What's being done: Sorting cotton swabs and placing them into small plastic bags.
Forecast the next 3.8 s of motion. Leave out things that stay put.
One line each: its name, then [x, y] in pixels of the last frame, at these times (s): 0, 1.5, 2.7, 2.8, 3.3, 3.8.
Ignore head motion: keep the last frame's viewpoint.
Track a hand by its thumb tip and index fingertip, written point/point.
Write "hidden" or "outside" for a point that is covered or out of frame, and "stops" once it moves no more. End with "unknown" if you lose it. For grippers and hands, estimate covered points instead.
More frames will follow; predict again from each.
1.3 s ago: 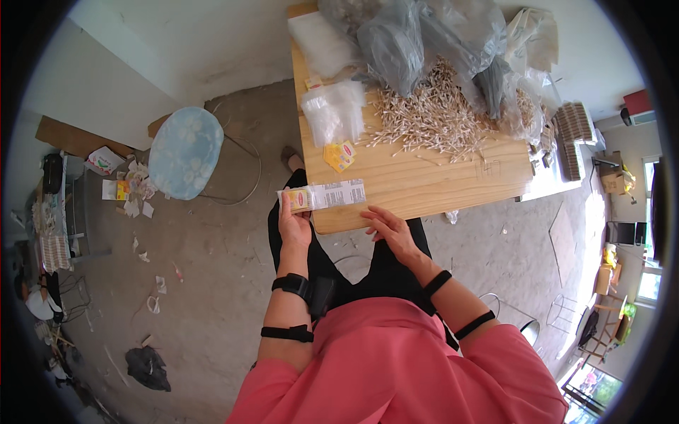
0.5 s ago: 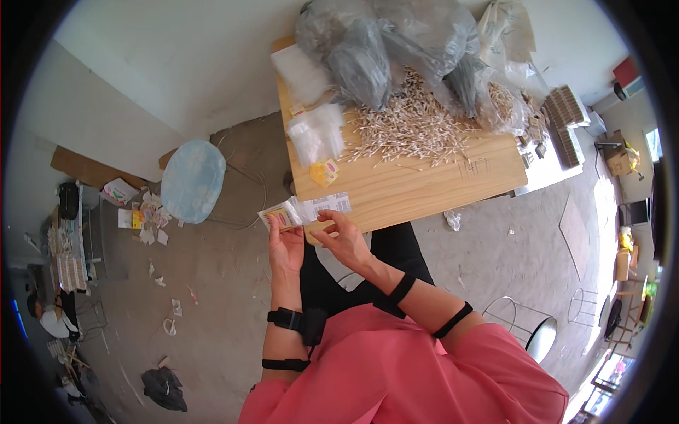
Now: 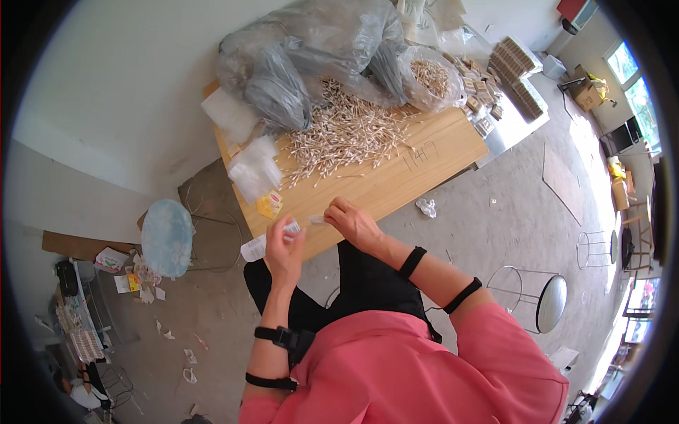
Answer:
small plastic bag of cotton swabs: [300, 225] hidden hidden hidden [300, 241] [297, 255]
left hand: [300, 233]/[290, 221] [301, 230]/[299, 229] [303, 237]/[300, 233] [303, 236]/[300, 232] [292, 245]/[287, 240] [281, 262]/[278, 255]
right hand: [327, 220]/[329, 216] [313, 231]/[309, 223] [308, 235]/[312, 229] [309, 234]/[312, 229] [315, 235]/[312, 228] [315, 245]/[313, 242]

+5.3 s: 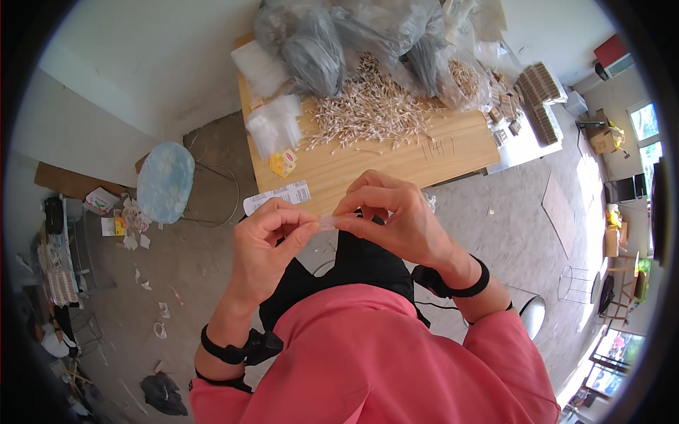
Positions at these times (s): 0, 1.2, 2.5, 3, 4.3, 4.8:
small plastic bag of cotton swabs: [328, 223] [332, 231] [326, 225] [322, 232] [310, 197] hidden
left hand: [314, 230]/[314, 222] [314, 229]/[315, 224] [310, 228]/[311, 220] [313, 228]/[314, 220] [301, 197]/[301, 192] [292, 206]/[289, 203]
right hand: [344, 223]/[346, 218] [339, 227]/[340, 219] [335, 226]/[336, 218] [331, 231]/[337, 221] [316, 198]/[319, 191] [301, 206]/[300, 200]

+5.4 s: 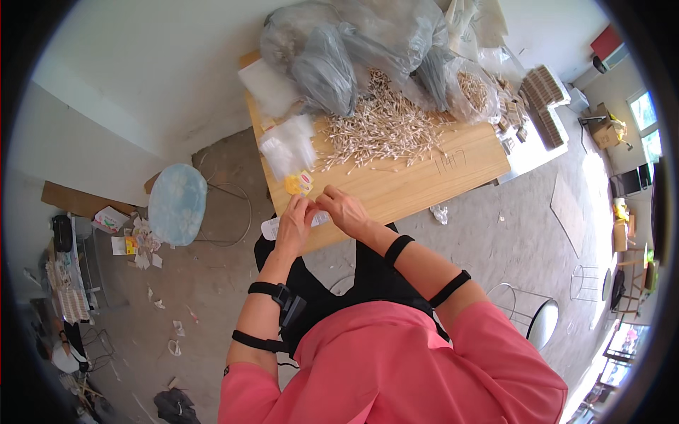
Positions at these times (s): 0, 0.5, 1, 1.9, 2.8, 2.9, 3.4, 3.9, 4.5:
small plastic bag of cotton swabs: hidden hidden hidden [368, 329] [351, 306] [342, 290] [338, 237] [345, 238] [341, 228]
left hand: [316, 210]/[312, 206] [314, 206]/[311, 202] [315, 206]/[314, 203] [379, 338]/[368, 325] [338, 300]/[326, 287] [323, 291]/[307, 284] [325, 257]/[321, 260] [345, 253]/[337, 255] [343, 253]/[341, 251]
right hand: [323, 208]/[320, 203] [319, 203]/[323, 201] [321, 204]/[324, 201] [353, 299]/[340, 295] [373, 298]/[379, 291] [368, 288]/[374, 282] [357, 262]/[364, 260] [366, 253]/[373, 248] [363, 255]/[368, 247]

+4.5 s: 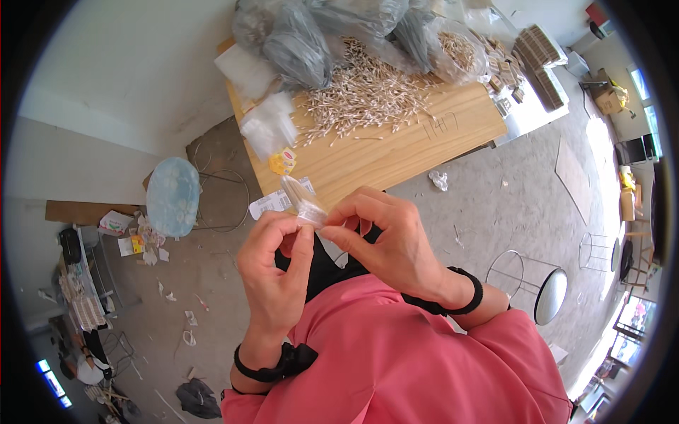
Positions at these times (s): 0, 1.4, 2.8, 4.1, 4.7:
small plastic bag of cotton swabs: [304, 204] [334, 233] [355, 244] [354, 234] [349, 227]
left hand: [308, 229]/[307, 228] [322, 239]/[319, 221] [330, 240]/[331, 230] [334, 232]/[337, 226] [335, 230]/[334, 227]
right hand: [330, 230]/[335, 221] [345, 231]/[355, 223] [372, 220]/[373, 221] [370, 221]/[375, 216] [367, 223]/[373, 217]

